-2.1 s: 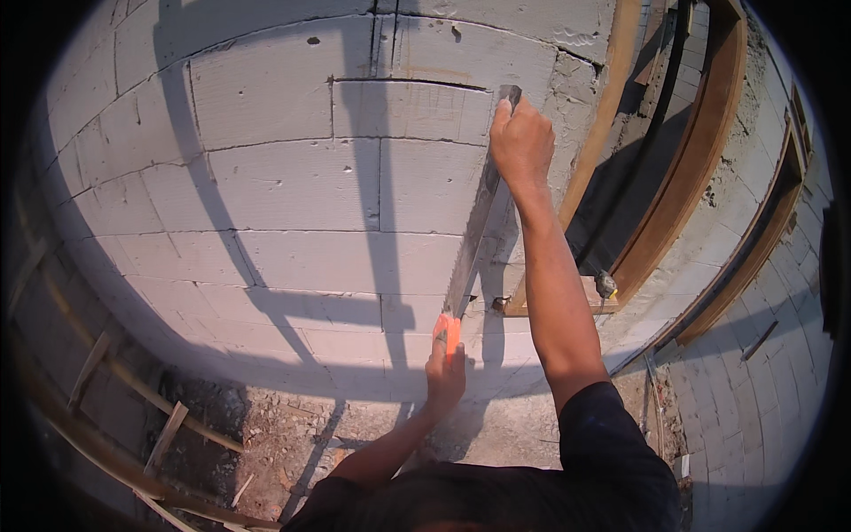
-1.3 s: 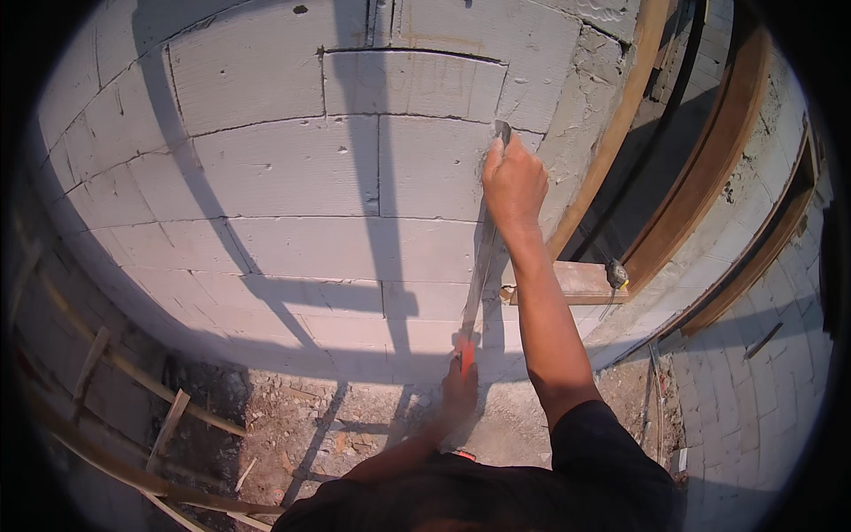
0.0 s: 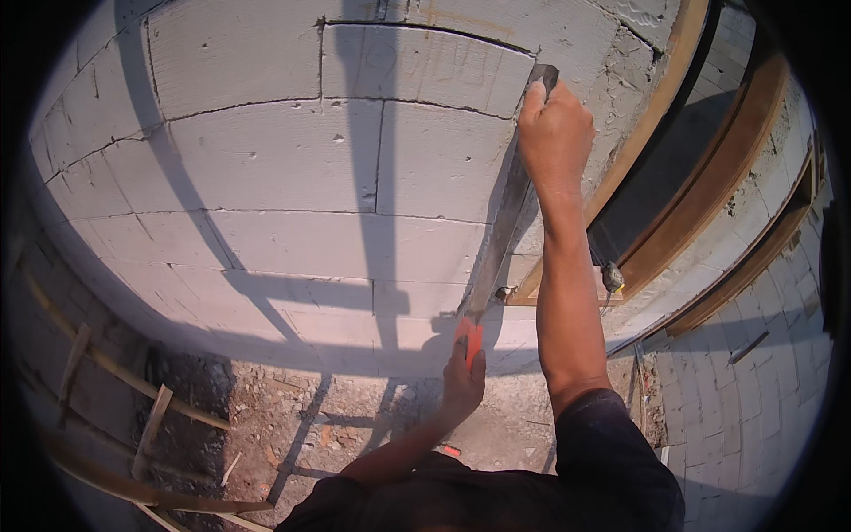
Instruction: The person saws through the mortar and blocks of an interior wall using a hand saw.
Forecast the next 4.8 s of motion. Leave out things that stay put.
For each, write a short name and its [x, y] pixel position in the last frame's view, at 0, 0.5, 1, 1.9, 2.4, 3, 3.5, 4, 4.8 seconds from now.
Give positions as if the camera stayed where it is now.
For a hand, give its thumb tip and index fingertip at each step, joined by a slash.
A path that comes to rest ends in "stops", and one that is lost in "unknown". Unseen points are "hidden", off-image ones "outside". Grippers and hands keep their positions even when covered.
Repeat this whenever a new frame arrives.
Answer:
hand saw with orange handle: [499, 237] [497, 238] [492, 260] [479, 270] [520, 310] [603, 292] [626, 143] [581, 106] [644, 142]
left hand: [479, 360]/[466, 345] [480, 359]/[465, 338] [477, 370]/[463, 352] [462, 378]/[452, 375] [524, 426]/[526, 421] [550, 229]/[542, 256] [373, 40]/[400, 72] [321, 35]/[346, 52] [443, 42]/[460, 60]
right hand: [529, 98]/[535, 112] [528, 100]/[533, 112] [515, 121]/[522, 131] [508, 138]/[515, 146] [509, 448]/[544, 409] [645, 383]/[655, 362] [701, 241]/[712, 213] [680, 211]/[683, 176] [719, 229]/[717, 199]

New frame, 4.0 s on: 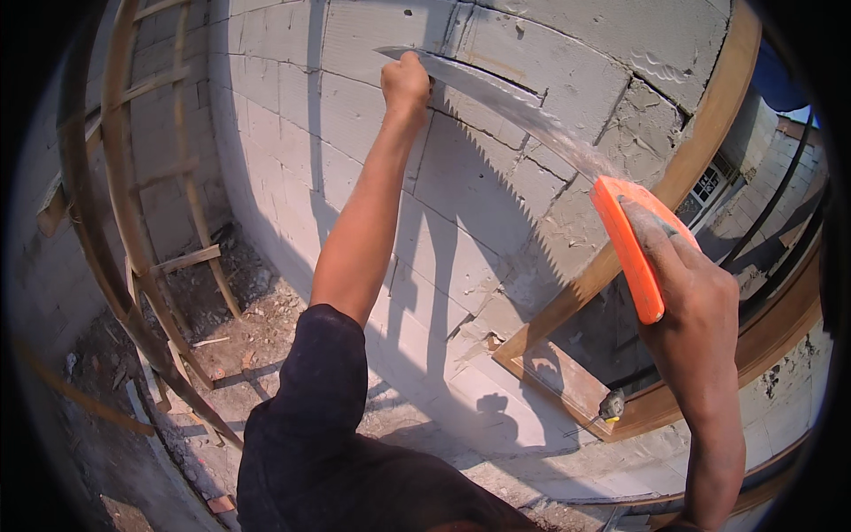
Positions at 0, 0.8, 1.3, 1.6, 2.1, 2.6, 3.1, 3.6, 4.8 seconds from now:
hand saw with orange handle: [558, 138] [632, 195] [681, 249] [674, 274] [651, 233] [630, 328] [509, 214] [521, 210] [532, 207]
left hand: [414, 56]/[422, 71] [483, 79]/[489, 94] [560, 122]/[569, 143] [543, 121]/[542, 147] [522, 98]/[523, 115] [519, 186]/[520, 219] [405, 119]/[405, 138] [411, 115]/[414, 129] [414, 111]/[415, 126]
right hand: [649, 280]/[637, 211] [713, 342]/[711, 286] [744, 442]/[756, 388] [726, 460]/[737, 410] [719, 417]/[731, 359] [658, 505]/[674, 479] [576, 368]/[574, 300] [586, 345]/[582, 277] [597, 345]/[598, 275]

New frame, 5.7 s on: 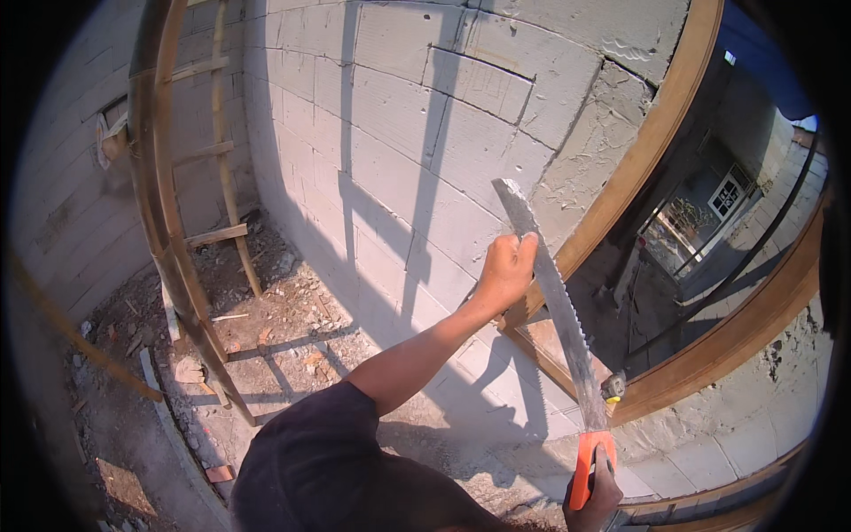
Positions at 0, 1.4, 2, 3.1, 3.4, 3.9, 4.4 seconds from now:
hand saw with orange handle: [565, 326] [413, 270] [399, 250] [378, 162] [383, 189] [404, 146] [397, 154]
left hand: [531, 237]/[522, 266] [355, 278]/[349, 295] [327, 331]/[328, 325] [348, 241]/[335, 262] [351, 272]/[340, 292] [376, 230]/[362, 253] [363, 240]/[349, 265]
right hand: [550, 479]/[569, 460] [333, 354]/[367, 335] [310, 329]/[353, 303] [419, 86]/[427, 95] [412, 116]/[421, 126] [453, 60]/[459, 66] [444, 67]/[452, 78]

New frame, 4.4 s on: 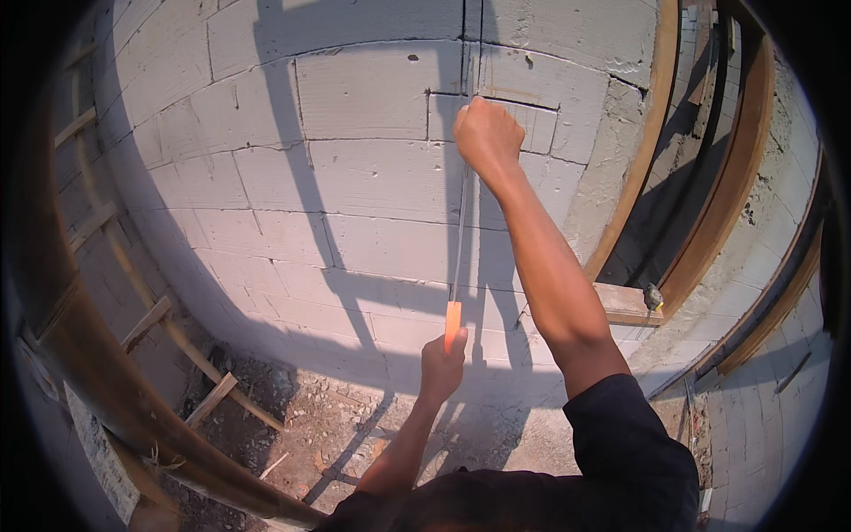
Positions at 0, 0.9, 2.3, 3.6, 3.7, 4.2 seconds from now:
hand saw with orange handle: [461, 226] [463, 226] [477, 197] [487, 237] [478, 175] [484, 205]
left hand: [463, 325]/[459, 355] [465, 335]/[460, 358] [476, 299]/[471, 326] [485, 339]/[481, 358] [484, 288]/[481, 312] [486, 317]/[484, 336]
right hand: [468, 112]/[472, 121] [469, 136]/[473, 139] [487, 91]/[494, 102] [487, 147]/[495, 159] [492, 73]/[499, 86] [489, 116]/[497, 126]

